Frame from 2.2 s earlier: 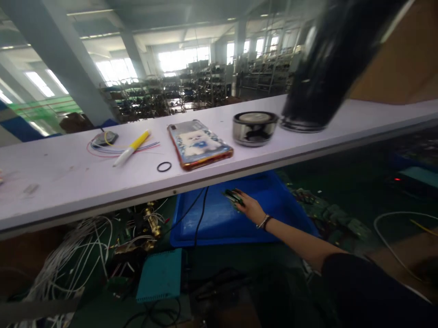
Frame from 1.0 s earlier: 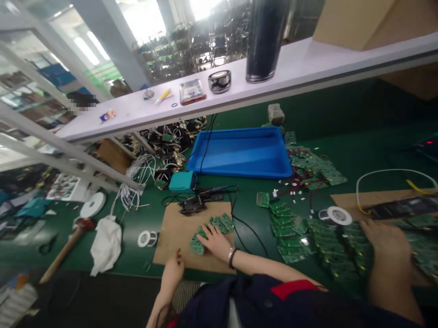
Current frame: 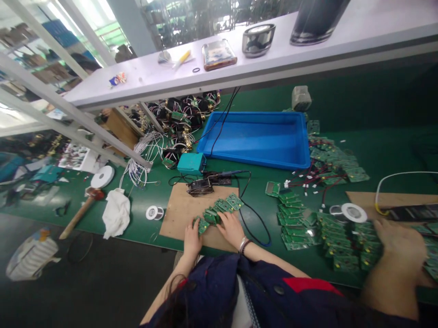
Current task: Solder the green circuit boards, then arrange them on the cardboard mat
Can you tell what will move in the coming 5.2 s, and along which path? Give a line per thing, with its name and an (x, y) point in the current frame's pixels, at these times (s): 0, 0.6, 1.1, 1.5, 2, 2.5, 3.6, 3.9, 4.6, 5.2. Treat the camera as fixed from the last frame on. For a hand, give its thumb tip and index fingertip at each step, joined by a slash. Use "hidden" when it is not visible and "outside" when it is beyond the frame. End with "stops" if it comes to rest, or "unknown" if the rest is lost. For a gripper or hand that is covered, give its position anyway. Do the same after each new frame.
green circuit board with display: (204, 225) (202, 229) (200, 226) (199, 229) (211, 237) (212, 231) (233, 230) (231, 238) (224, 233) (224, 233)
green circuit board with display: hidden hidden (201, 216) (195, 215) (197, 218) (196, 219) (212, 230) (214, 229) (217, 231) (218, 232)
left hand: (200, 235)/(198, 219) (191, 229)/(203, 219) (193, 220)/(195, 221) (190, 220)/(190, 226) (190, 226)/(198, 210) (194, 229)/(198, 213) (206, 243)/(216, 225) (211, 241)/(219, 223) (209, 238)/(215, 222) (208, 215)/(208, 214)
right hand: (218, 224)/(217, 214) (229, 230)/(225, 229) (234, 229)/(231, 225) (198, 236)/(200, 223) (218, 242)/(210, 243) (208, 236)/(211, 226) (233, 234)/(240, 229) (232, 241)/(238, 231) (235, 234)/(238, 225) (236, 236)/(236, 227)

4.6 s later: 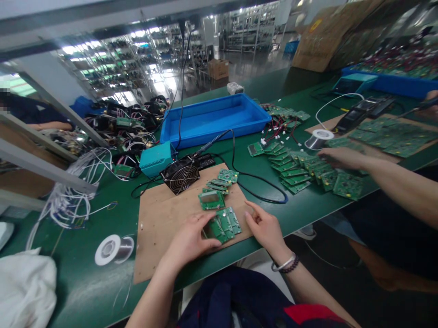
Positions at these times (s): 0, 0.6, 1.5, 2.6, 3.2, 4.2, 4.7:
green circuit board with display: (211, 200) (214, 202) (197, 233) (216, 229) (209, 226) stops
green circuit board with display: hidden hidden (207, 193) (207, 193) (208, 190) (185, 221) (186, 221)
green circuit board with display: hidden hidden hidden hidden hidden (169, 221) (180, 220)
left hand: (216, 240)/(215, 213) (203, 207)/(202, 205) (194, 246)/(188, 235) (223, 238)/(220, 206) (209, 200)/(203, 181) (176, 224)/(163, 215) (206, 225)/(196, 212)
right hand: (247, 213)/(243, 203) (249, 214)/(242, 206) (248, 215)/(242, 212) (229, 241)/(221, 204) (235, 229)/(231, 195) (236, 227)/(232, 202) (235, 224)/(231, 204)

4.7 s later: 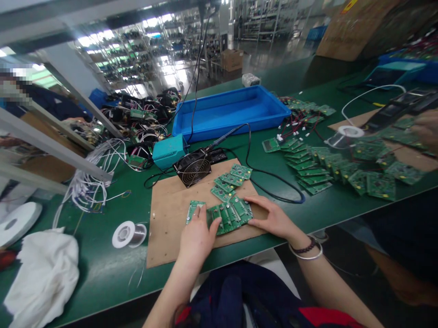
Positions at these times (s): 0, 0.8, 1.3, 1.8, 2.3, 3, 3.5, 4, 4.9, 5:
green circuit board with display: (197, 213) (215, 222) (215, 222) (217, 221) hidden hidden hidden hidden hidden hidden
green circuit board with display: (192, 211) (185, 212) (184, 209) (209, 224) (207, 224) stops
left hand: (217, 218)/(206, 206) (181, 223)/(188, 197) (188, 215)/(181, 197) (219, 241)/(213, 204) (226, 235)/(226, 197) (234, 230)/(236, 199) (211, 195)/(213, 193) (230, 232)/(232, 200) (223, 186)/(226, 180) (221, 180)/(223, 177)
right hand: (247, 220)/(243, 200) (247, 221)/(243, 200) (247, 221)/(243, 201) (246, 221)/(241, 200) (245, 227)/(234, 191) (243, 224)/(230, 192) (239, 192)/(234, 189) (241, 210)/(234, 205) (238, 176)/(231, 171) (239, 174)/(233, 170)

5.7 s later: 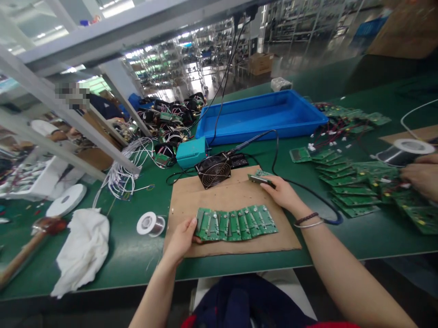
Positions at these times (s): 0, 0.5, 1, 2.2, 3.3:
green circuit board with display: (261, 179) (262, 178) (262, 178) (266, 177) (218, 225)
green circuit board with display: (203, 224) (205, 227) (206, 228) (191, 218) (203, 231)
left hand: (199, 217)/(202, 225) (205, 249)/(205, 211) (209, 245)/(208, 209) (189, 219)/(183, 221) (212, 237)/(202, 213)
right hand: (260, 185)/(256, 179) (260, 185)/(256, 179) (261, 184)/(257, 179) (264, 186)/(252, 183) (227, 224)/(224, 233)

